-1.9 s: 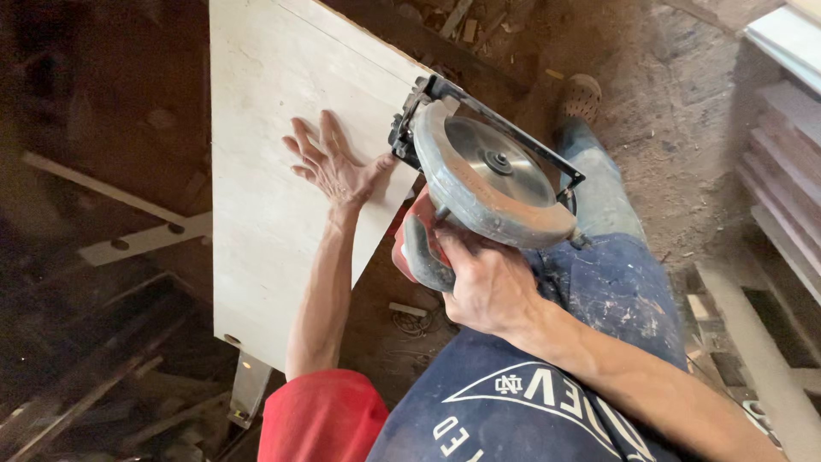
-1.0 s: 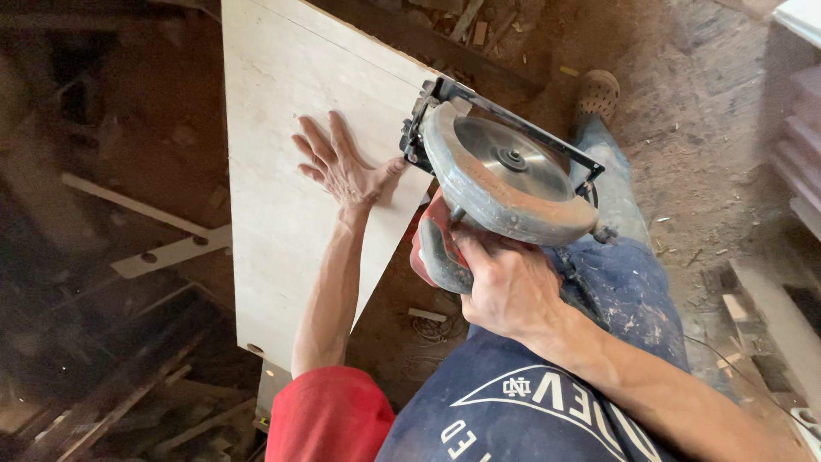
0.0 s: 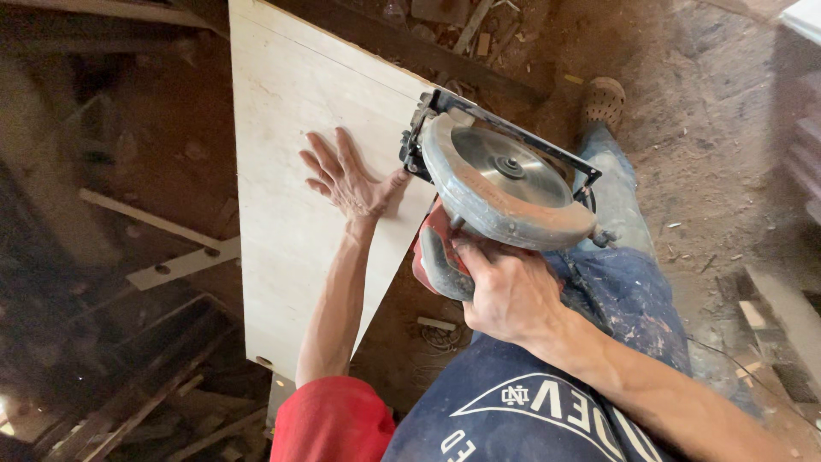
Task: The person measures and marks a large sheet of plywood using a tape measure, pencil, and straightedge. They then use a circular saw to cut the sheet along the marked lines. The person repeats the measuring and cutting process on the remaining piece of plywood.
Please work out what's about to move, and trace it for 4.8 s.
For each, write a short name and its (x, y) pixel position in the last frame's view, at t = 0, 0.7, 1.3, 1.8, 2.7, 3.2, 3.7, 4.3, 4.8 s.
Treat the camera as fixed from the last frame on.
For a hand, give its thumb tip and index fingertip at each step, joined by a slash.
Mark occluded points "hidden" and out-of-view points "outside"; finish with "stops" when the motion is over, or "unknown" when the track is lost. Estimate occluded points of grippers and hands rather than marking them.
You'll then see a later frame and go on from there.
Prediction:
circular saw: (498, 190) (490, 187) (473, 180) (457, 171) (418, 154) (397, 147) (379, 138) (355, 128) (332, 116)
left hand: (411, 173)/(338, 131) (416, 177)/(344, 133) (415, 176)/(349, 138) (408, 178)/(333, 144) (372, 172)/(330, 150) (373, 173)/(328, 152) (381, 183)/(353, 149) (370, 180)/(343, 147) (339, 167)/(332, 144)
right hand: (471, 293)/(457, 241) (465, 285)/(449, 236) (452, 280)/(434, 229) (436, 272)/(418, 226) (391, 249)/(378, 205) (376, 241)/(363, 197) (357, 233)/(350, 192) (336, 220)/(327, 179) (310, 206)/(304, 170)

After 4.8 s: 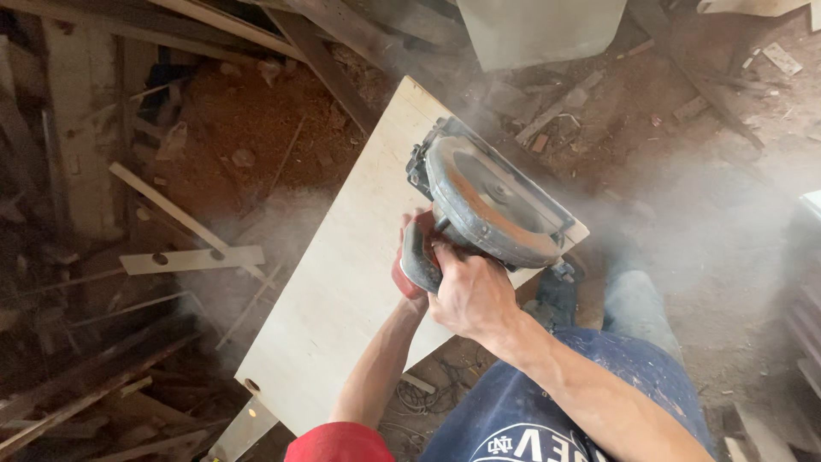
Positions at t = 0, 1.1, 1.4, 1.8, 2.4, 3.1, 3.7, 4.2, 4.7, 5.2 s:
circular saw: (476, 207) (441, 178) (435, 173) (420, 166) (400, 148) (382, 136) (366, 127) (352, 122) (559, 215) (782, 184)
left hand: (438, 237)/(435, 214) (442, 218)/(433, 206) (434, 212)/(422, 203) (430, 207)/(416, 202) (423, 204)/(413, 209) (439, 222)/(426, 204) (466, 267)/(448, 227) (464, 270)/(443, 227) (469, 254)/(429, 215) (678, 279)/(670, 272)
right hand: (433, 278)/(433, 243) (404, 263)/(406, 214) (398, 256)/(402, 213) (388, 249)/(392, 206) (369, 228)/(377, 201) (354, 219)/(362, 188) (346, 207)/(350, 178) (314, 195)/(327, 168) (552, 298)/(557, 253) (747, 208)/(756, 174)

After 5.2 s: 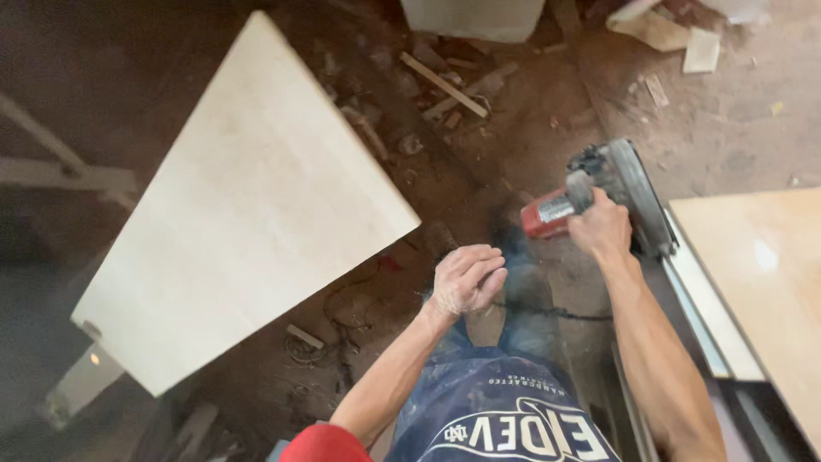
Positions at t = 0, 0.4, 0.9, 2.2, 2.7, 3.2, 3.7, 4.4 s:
circular saw: (605, 199) (605, 136) (557, 155) (542, 150) stops
large pale plywood sheet: (244, 218) (244, 218) (244, 218) (182, 377) (196, 322) (151, 300) (133, 329) (121, 349)
left hand: (500, 270)/(496, 262) (519, 212)/(515, 204) (444, 230)/(456, 194) (296, 444)/(305, 443) (250, 440)/(261, 434) (174, 378)/(178, 384) (153, 362)/(162, 358) (237, 404)/(246, 406)
right hand: (576, 215)/(590, 186) (558, 156)/(563, 147) (516, 192)/(518, 187) (315, 449)/(320, 445) (185, 350)/(203, 327) (202, 326)/(203, 329) (170, 338)/(175, 342) (225, 383)/(233, 380)

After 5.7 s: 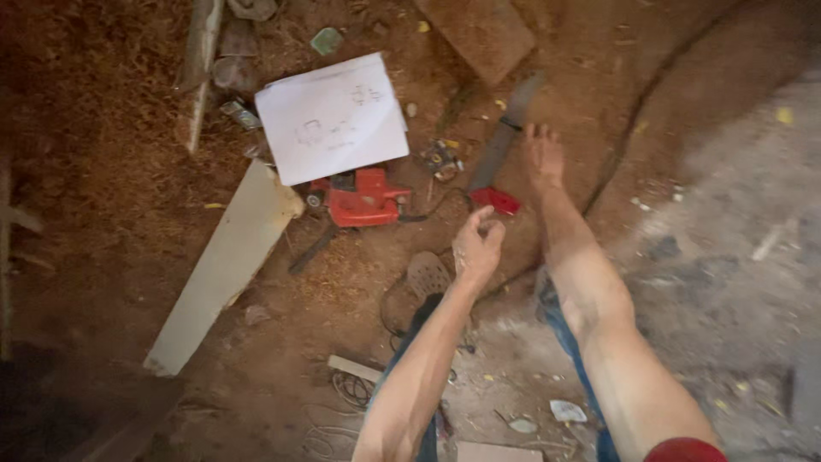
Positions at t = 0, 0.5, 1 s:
black pencil: (512, 124) (550, 226) hidden
left hand: (499, 224)/(490, 208) (500, 293)/(506, 288) outside
right hand: (530, 142)/(533, 123) (513, 230)/(523, 227) unknown

